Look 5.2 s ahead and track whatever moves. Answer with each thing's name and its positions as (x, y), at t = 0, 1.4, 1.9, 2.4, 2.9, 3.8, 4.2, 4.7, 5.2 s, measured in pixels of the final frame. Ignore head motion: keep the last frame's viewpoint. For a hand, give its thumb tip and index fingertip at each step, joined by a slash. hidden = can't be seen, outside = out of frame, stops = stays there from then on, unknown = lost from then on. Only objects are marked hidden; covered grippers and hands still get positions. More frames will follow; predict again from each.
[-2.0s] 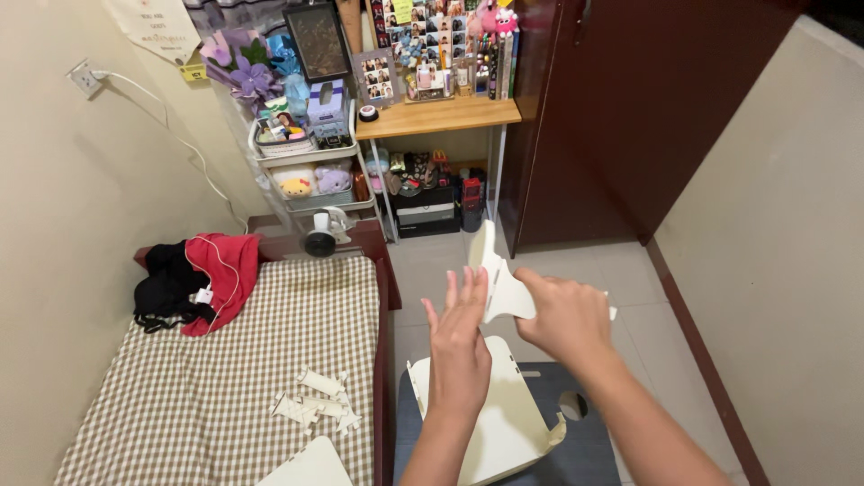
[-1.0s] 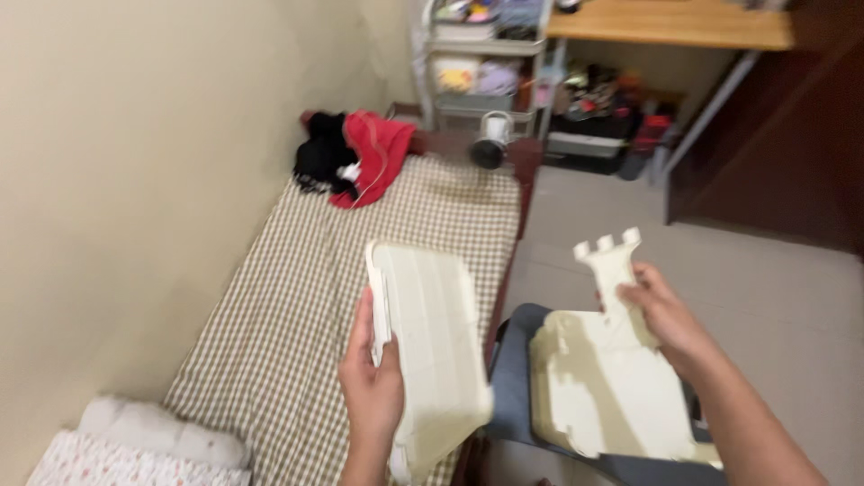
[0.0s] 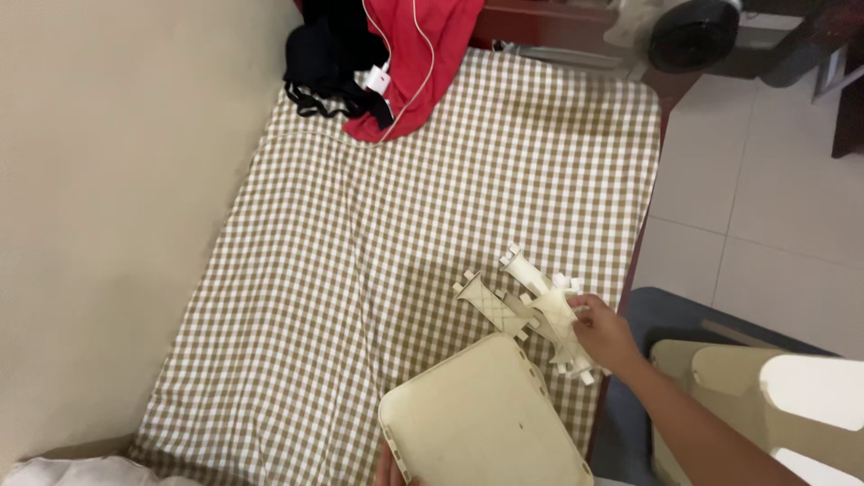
cream plastic shelf panel: (479, 425) (465, 413) stops
cream plastic tiered rack: (769, 418) (769, 418) (780, 465) (775, 452) (793, 458) (781, 439) (786, 446) outside outside
flat cream plastic shelf support: (564, 328) (536, 299) stops
left hand: (417, 447)/(408, 417) outside/(774, 485) outside outside outside outside outside outside outside
right hand: (576, 324)/(574, 305) outside outside outside outside outside outside outside outside

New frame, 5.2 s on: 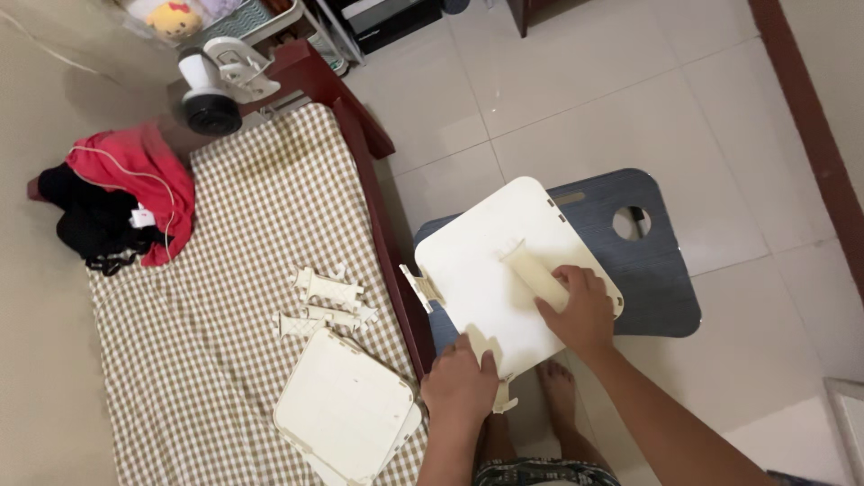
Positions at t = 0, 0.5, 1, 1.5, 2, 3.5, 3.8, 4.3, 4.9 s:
curved cream plastic corner post: (537, 278) (533, 291) (388, 332) (287, 329) (282, 308) stops
flat cream plastic shelf support: (421, 288) (421, 288) (421, 288) (421, 288) hidden (402, 285) (408, 281) (377, 280) (297, 314)
left hand: (491, 352)/(462, 335) (488, 362)/(454, 343) (365, 318)/(388, 306) (295, 339)/(296, 337) (336, 325)/(333, 330) (428, 307)/(429, 296) (440, 303)/(439, 298) (437, 274)/(418, 259) (326, 319)/(315, 321)
right hand: (539, 304)/(556, 275) (543, 325)/(561, 284) (402, 334)/(401, 315) (296, 370)/(275, 341) (384, 321)/(377, 291) (475, 343)/(445, 282) (476, 346)/(452, 287) stops

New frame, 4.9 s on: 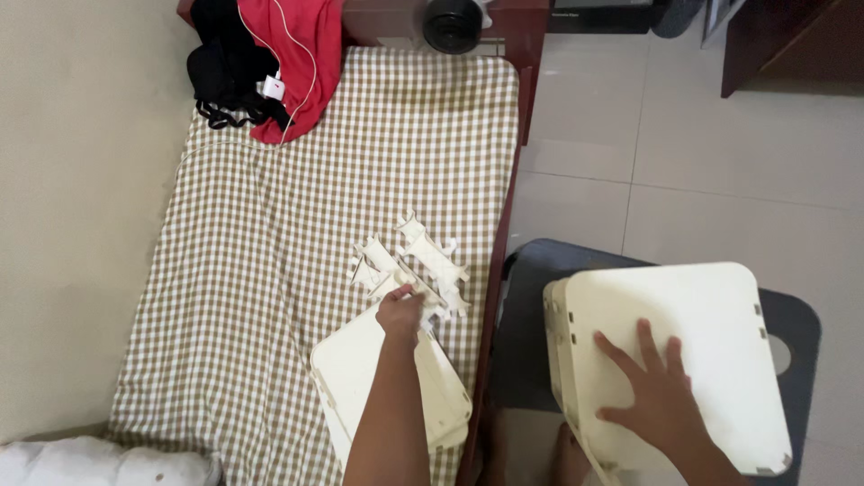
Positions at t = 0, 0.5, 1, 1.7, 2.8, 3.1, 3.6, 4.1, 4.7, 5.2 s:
cream plastic tiered rack: (671, 371) (677, 372) (677, 352) (687, 349) (688, 354) (691, 360) (691, 357) (692, 352) (733, 333) (836, 438)
flat cream plastic shelf support: (405, 279) (381, 268) stops
curved cream plastic corner post: hidden hidden (615, 466) (601, 446) (555, 399) (429, 339) (360, 291) stops
left hand: (421, 294)/(406, 289) (431, 292)/(413, 292) (608, 396)/(579, 356) (572, 389)/(552, 402) (579, 402)/(535, 374) (435, 335)/(440, 339) (404, 305)/(388, 317) (576, 441)/(560, 385) (654, 418)/(647, 380) outside
right hand: (597, 421)/(596, 336) (601, 420)/(601, 335) (607, 400)/(605, 326) (600, 388)/(620, 312) (598, 388)/(622, 314) (601, 390)/(626, 315) (603, 391)/(626, 317) (617, 421)/(629, 343) (707, 417)/(683, 354) outside

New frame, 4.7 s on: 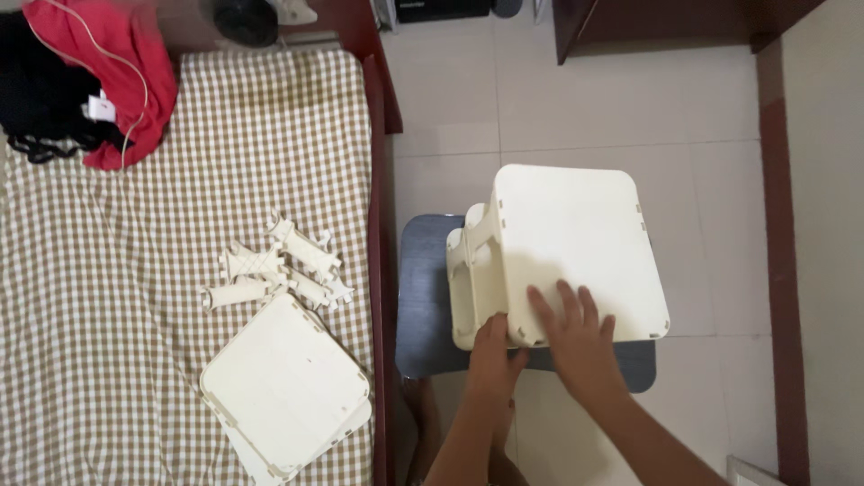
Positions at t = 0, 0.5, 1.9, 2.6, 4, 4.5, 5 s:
cream plastic tiered rack: (574, 259) (622, 322) outside outside outside (711, 304) (629, 294)
left hand: (523, 347)/(513, 316) (647, 351)/(627, 311) unknown
right hand: (565, 336)/(536, 286) (691, 344)/(678, 274) unknown

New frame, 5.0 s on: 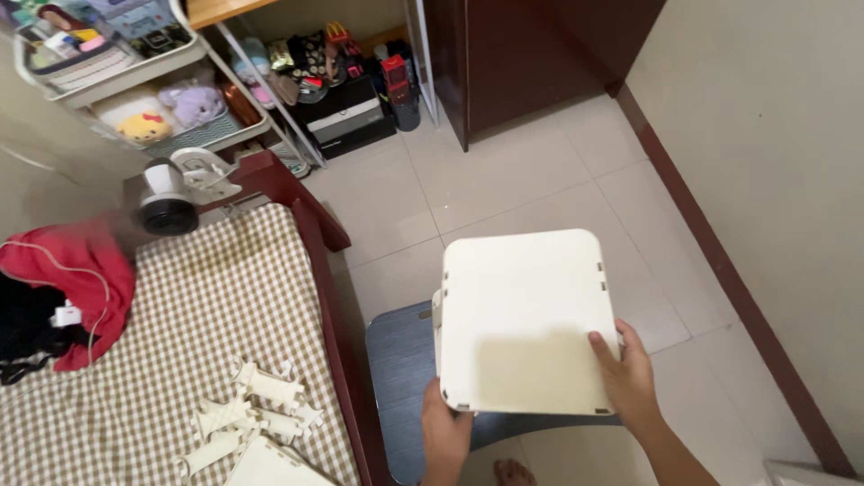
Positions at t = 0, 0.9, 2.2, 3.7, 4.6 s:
cream plastic tiered rack: (527, 324) (525, 348) (519, 352) (491, 327) (502, 339)
curved cream plastic corner post: hidden hidden (571, 428) (599, 450) (441, 381)
left hand: (472, 399)/(454, 380) (538, 430)/(523, 396) (461, 407)/(490, 401) (460, 381)/(492, 387) (408, 439)/(404, 428)
right hand: (592, 333)/(602, 319) (600, 392)/(581, 351) (562, 436)/(564, 424) (588, 447)/(594, 442) (422, 396)/(428, 358)

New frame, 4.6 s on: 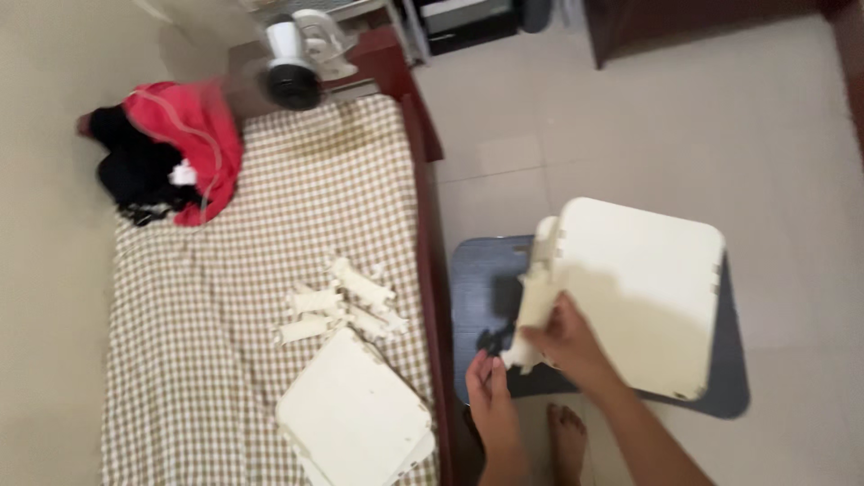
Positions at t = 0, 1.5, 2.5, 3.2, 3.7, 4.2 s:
cream plastic tiered rack: (635, 297) (635, 297) (567, 317) (573, 314) (580, 307) (584, 308)
curved cream plastic corner post: (532, 317) (299, 322) stops
flat cream plastic shelf support: hidden hidden (666, 326) (679, 326) (674, 324) (688, 321)
left hand: (495, 366)/(488, 354) (575, 353)/(567, 373) (532, 387)/(556, 382) (530, 377)/(554, 372) (541, 369)/(565, 358) (541, 370)/(577, 358)
right hand: (525, 330)/(535, 292) (702, 334)/(713, 320) (647, 333)/(667, 299) (670, 338)/(690, 302) (665, 335)/(680, 309) (667, 327)/(690, 297)

